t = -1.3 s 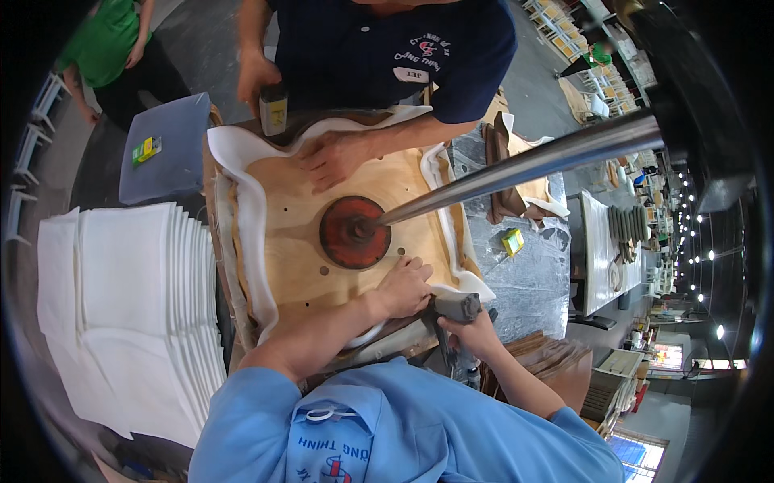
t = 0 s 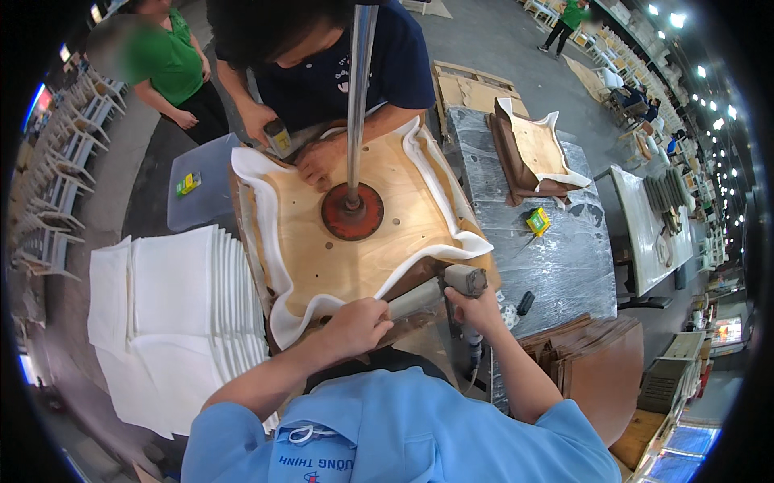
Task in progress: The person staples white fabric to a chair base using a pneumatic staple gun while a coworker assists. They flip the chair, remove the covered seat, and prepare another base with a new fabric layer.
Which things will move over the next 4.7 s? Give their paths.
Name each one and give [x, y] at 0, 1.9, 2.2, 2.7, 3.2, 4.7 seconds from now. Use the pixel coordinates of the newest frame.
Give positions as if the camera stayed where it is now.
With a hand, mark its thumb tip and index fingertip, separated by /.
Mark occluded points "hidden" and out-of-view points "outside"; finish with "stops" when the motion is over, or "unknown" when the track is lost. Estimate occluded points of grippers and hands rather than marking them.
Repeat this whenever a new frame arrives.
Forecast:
grey pneumatic staple gun: [466, 290] [451, 277] [452, 275] [455, 271] stops
left hand: [390, 324]/[386, 315] [360, 306]/[352, 307] [361, 307]/[353, 308] [360, 305]/[352, 305] [360, 305]/[355, 305] [375, 320]/[369, 312]
right hand: [445, 289]/[453, 287] [430, 279]/[438, 278] [432, 276]/[440, 277] [433, 275]/[441, 275] [434, 272]/[444, 271] [434, 272]/[447, 272]

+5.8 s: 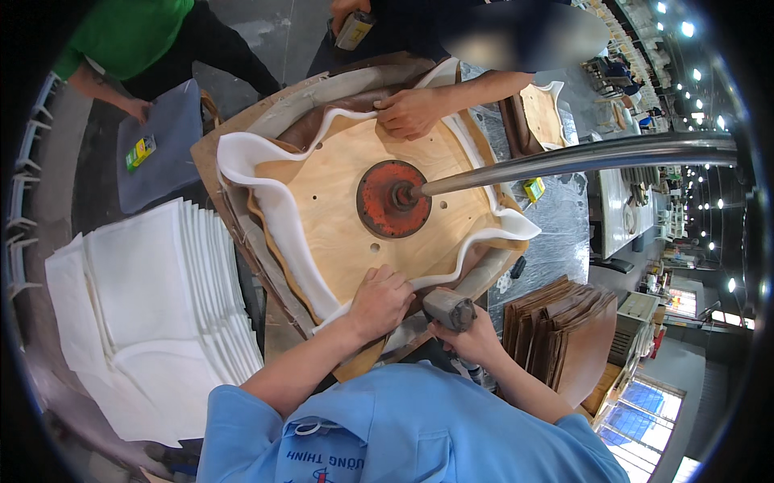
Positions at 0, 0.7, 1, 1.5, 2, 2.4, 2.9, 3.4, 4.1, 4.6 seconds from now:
grey pneumatic staple gun: [449, 316] [440, 313] [436, 309] [517, 340] [527, 251] [516, 260] stops
yellow-handled screwdriver: hidden hidden hidden hidden [537, 208] [537, 208] [536, 220] [544, 218] [523, 245] [524, 239]
left hand: [413, 298]/[408, 294] [410, 300]/[403, 298] [406, 293]/[399, 291] [463, 250]/[465, 233] [440, 238]/[448, 230] [441, 237]/[448, 223] [459, 214]/[461, 207] [471, 213]/[466, 205] [467, 205]/[462, 201] [466, 209]/[461, 205]
right hand: [430, 328]/[436, 297] [423, 324]/[430, 294] [417, 319]/[426, 290] [504, 323]/[506, 319] [523, 238]/[521, 240] [519, 231]/[520, 239] [520, 231]/[518, 228] [536, 213]/[535, 210] [515, 255]/[506, 234] [525, 243]/[511, 227]

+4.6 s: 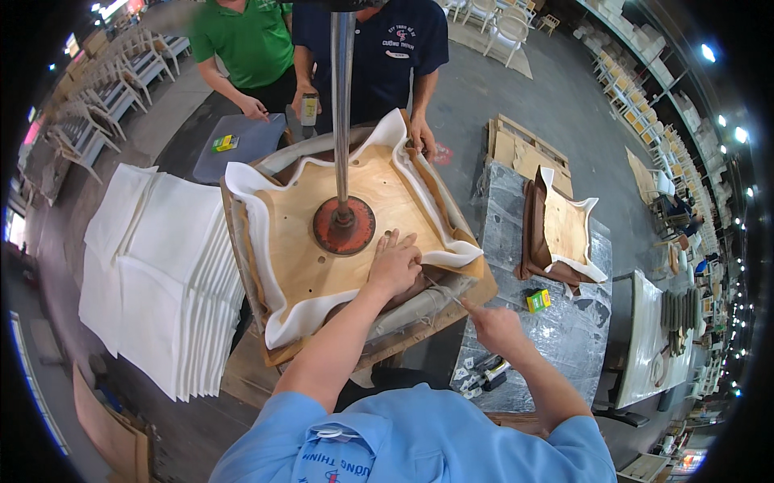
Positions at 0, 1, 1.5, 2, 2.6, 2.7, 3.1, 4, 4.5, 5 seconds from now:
yellow-handled screwdriver: [461, 303] [461, 297] [462, 291] [463, 291] [457, 306] [456, 306] [459, 316] [472, 344] [469, 343] [462, 327]
left hand: [420, 267]/[418, 263] [420, 269]/[419, 264] [420, 267]/[419, 265] [418, 269]/[417, 267] [420, 268]/[417, 260] [418, 268]/[415, 260] [418, 269]/[416, 250] [413, 293]/[421, 272] [411, 283]/[418, 266] [410, 283]/[417, 267]
right hand: [475, 321]/[463, 300] [487, 319]/[469, 295] [488, 312]/[469, 290] [489, 312]/[471, 292] [474, 332]/[461, 304] [473, 332]/[460, 304] [463, 331]/[455, 311] [466, 345]/[450, 332] [455, 353]/[448, 328] [455, 355]/[455, 326]

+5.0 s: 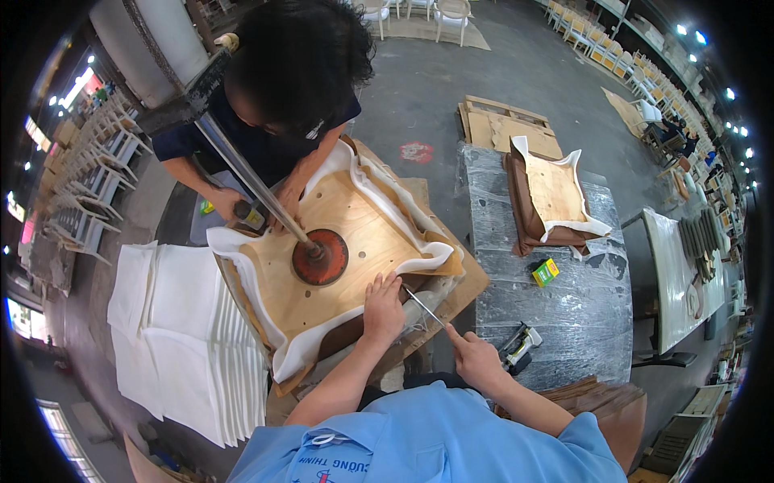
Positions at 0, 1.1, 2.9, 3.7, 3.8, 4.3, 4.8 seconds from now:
grey pneumatic staple gun: [520, 345] [520, 345] [522, 347] [522, 341] [527, 339] [481, 334] [417, 292]
yellow-handled screwdriver: [446, 327] [458, 332] [546, 289] stops
left hand: [396, 294]/[399, 277] [403, 291]/[400, 279] [390, 320]/[381, 308] [386, 308]/[382, 303] [385, 309]/[382, 302] [397, 298]/[393, 297] [405, 289]/[400, 287]
right hand: [456, 353]/[449, 325] [464, 348]/[457, 328] [527, 339]/[540, 343] [519, 343]/[527, 345] [523, 342]/[533, 341] [472, 340]/[479, 329] [416, 307]/[424, 301]

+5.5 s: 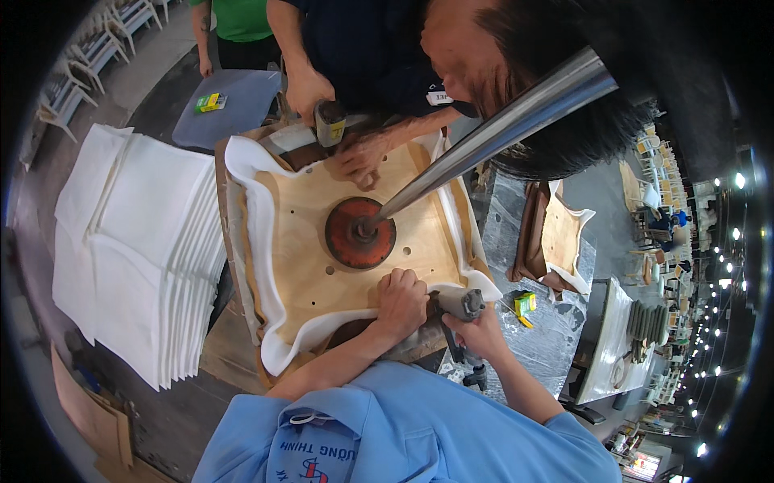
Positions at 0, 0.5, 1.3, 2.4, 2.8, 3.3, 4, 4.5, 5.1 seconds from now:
grey pneumatic staple gun: [460, 309] [456, 307] [481, 325] [462, 304] [458, 297] [460, 301] [457, 299] [463, 306] [455, 302]
left hand: [429, 299]/[424, 293] [428, 300]/[423, 293] [409, 303]/[402, 296] [430, 299]/[425, 295] [428, 297]/[423, 292] [426, 301]/[419, 298] stops
right hand: [443, 316]/[449, 308] [441, 315]/[445, 304] [464, 329]/[466, 321] [446, 315]/[453, 300] [445, 307]/[451, 289] [444, 315]/[449, 300] [443, 313]/[449, 292] [446, 318]/[451, 300] [437, 309]/[443, 287]

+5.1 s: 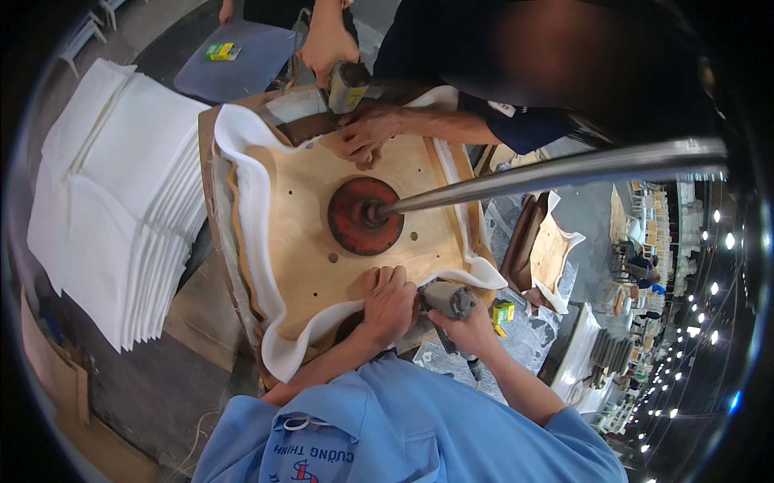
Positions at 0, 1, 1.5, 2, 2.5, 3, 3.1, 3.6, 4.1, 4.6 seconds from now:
left hand: [415, 299]/[409, 295] [413, 300]/[407, 296] [415, 299]/[407, 295] [410, 299]/[403, 296] [413, 298]/[406, 296] [406, 303]/[397, 296] [407, 301]/[398, 295] [409, 299]/[400, 297] [403, 308]/[393, 299] [402, 302]/[394, 302]
right hand: [429, 310]/[438, 287] [430, 319]/[437, 304] [430, 315]/[439, 296] [431, 324]/[436, 304] [429, 322]/[437, 297] [431, 319]/[438, 299] [432, 321]/[439, 302] [427, 323]/[434, 300] [428, 320]/[435, 303] [422, 327]/[429, 304]

